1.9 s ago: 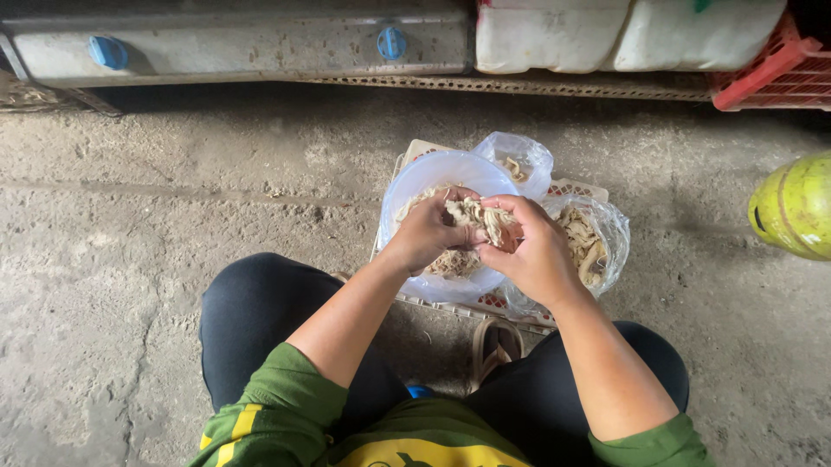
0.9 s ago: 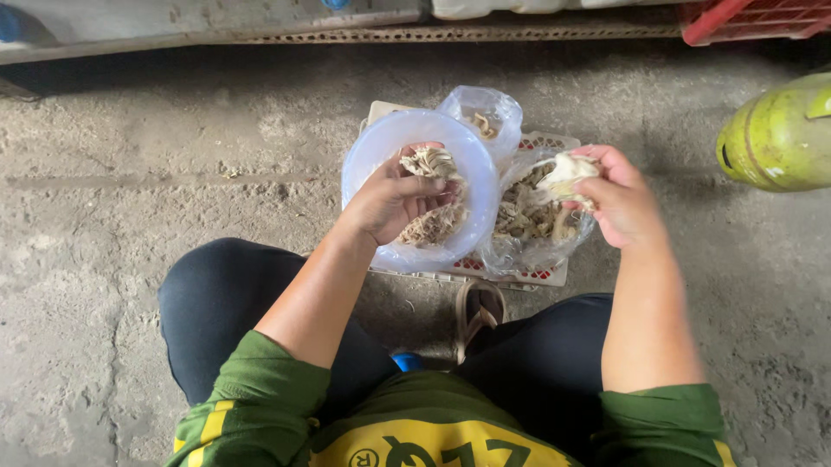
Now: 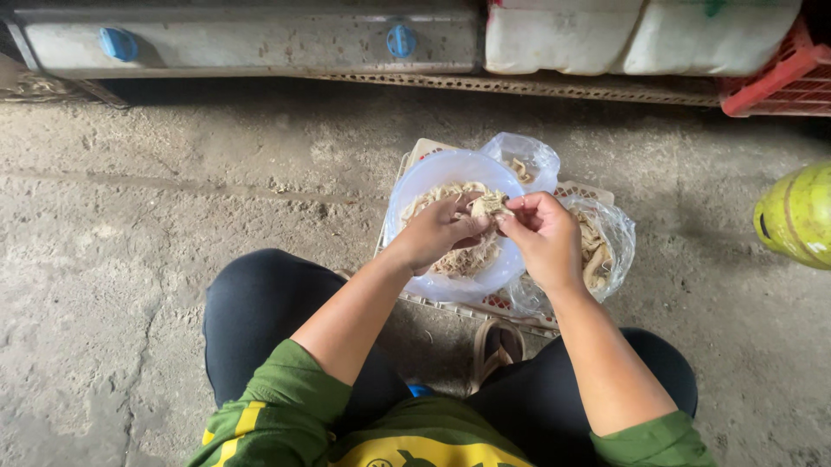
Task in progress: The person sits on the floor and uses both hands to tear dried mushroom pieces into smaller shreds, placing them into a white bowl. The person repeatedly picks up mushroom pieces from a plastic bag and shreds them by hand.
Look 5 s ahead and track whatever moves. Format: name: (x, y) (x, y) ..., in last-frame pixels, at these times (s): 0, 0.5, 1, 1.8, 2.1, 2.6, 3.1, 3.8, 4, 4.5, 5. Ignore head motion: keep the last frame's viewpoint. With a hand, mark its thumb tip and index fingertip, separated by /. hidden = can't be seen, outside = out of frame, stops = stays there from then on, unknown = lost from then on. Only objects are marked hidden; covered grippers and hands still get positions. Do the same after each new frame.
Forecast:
beige fibrous mushroom piece: (487, 206) (473, 206) (483, 225) (479, 216) (478, 213) (478, 212) (484, 209) (478, 214) (487, 213) (493, 218) (489, 210)
left hand: (485, 222)/(487, 210) (470, 199)/(481, 198) (479, 231)/(487, 215) (481, 223)/(482, 210) (480, 220)/(479, 217) (482, 220)/(481, 211) (472, 204)/(473, 196) (481, 220)/(480, 216) (476, 216)/(480, 209) (475, 216)/(474, 206) (472, 201)/(470, 206)
right hand: (501, 219)/(506, 208) (527, 213)/(522, 196) (505, 217)/(505, 202) (503, 215)/(502, 208) (487, 232)/(491, 211) (495, 226)/(492, 208) (510, 213)/(502, 200) (491, 230)/(489, 215) (514, 213)/(509, 202) (508, 215)/(516, 205) (497, 220)/(503, 213)

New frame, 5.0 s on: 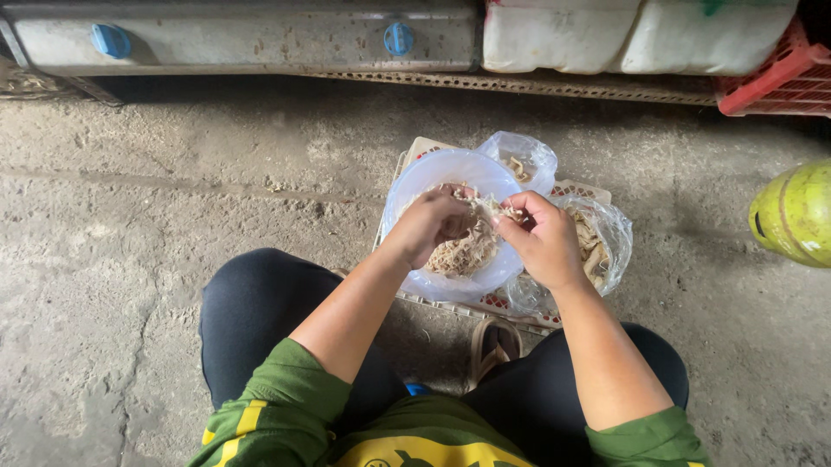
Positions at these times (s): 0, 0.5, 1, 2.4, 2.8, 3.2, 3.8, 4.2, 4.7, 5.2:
beige fibrous mushroom piece: (487, 209) (483, 205) (496, 207) (485, 212) (489, 204) (488, 209) (492, 207) (506, 208) (481, 210) (485, 207)
left hand: (470, 200)/(468, 205) (471, 212)/(474, 200) (466, 209)/(472, 201) (481, 219)/(480, 216) (473, 211)/(475, 212) (476, 215)/(480, 205) (476, 219)/(475, 208) (473, 213)/(467, 208) (468, 218)/(478, 199) (480, 221)/(476, 212)

